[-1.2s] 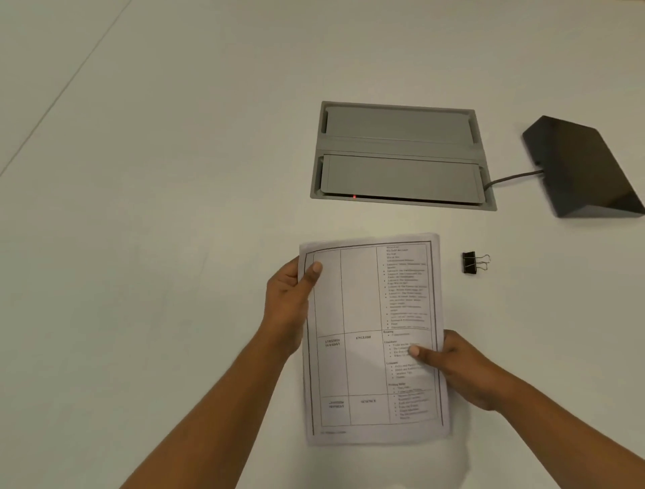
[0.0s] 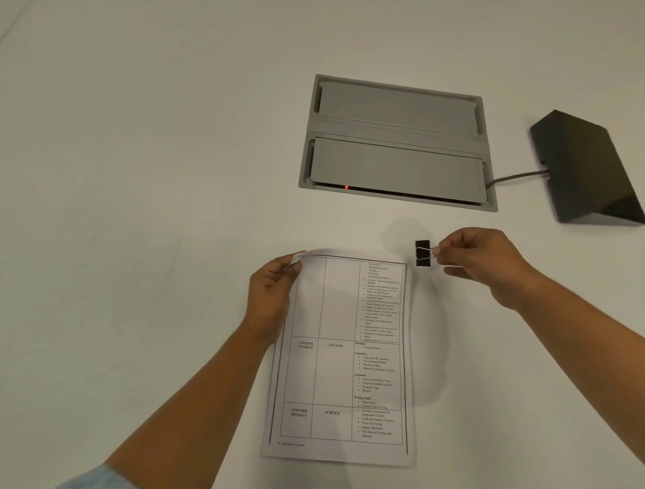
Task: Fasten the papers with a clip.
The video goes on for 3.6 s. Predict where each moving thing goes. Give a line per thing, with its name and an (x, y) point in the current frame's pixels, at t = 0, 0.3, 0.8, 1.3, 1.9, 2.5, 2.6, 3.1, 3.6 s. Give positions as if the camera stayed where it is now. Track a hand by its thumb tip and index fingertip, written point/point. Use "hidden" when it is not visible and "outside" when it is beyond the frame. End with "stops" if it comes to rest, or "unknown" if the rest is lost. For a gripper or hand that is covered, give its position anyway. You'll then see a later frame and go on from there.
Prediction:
stack of printed papers: (343, 355) (347, 353) (346, 352) (346, 352) (349, 352) (356, 340) (362, 335) (356, 283) (353, 285)
black binder clip: (424, 253) (372, 257) (341, 244) (324, 244) (322, 252) (318, 240) (324, 238) (324, 193) (330, 195)
left hand: (299, 264)/(303, 251) (299, 265)/(304, 252) (300, 265)/(303, 251) (302, 266)/(306, 253) (306, 269)/(305, 260) (300, 259)/(297, 251) (305, 257)/(296, 243) (316, 243)/(289, 212) (339, 280)/(307, 231)
right hand: (433, 252)/(437, 254) (383, 256)/(388, 255) (353, 255)/(354, 232) (339, 242)/(342, 231) (329, 253)/(324, 230) (409, 283)/(395, 285) (413, 280)/(399, 281) (406, 253)/(415, 241) (373, 285)/(394, 246)

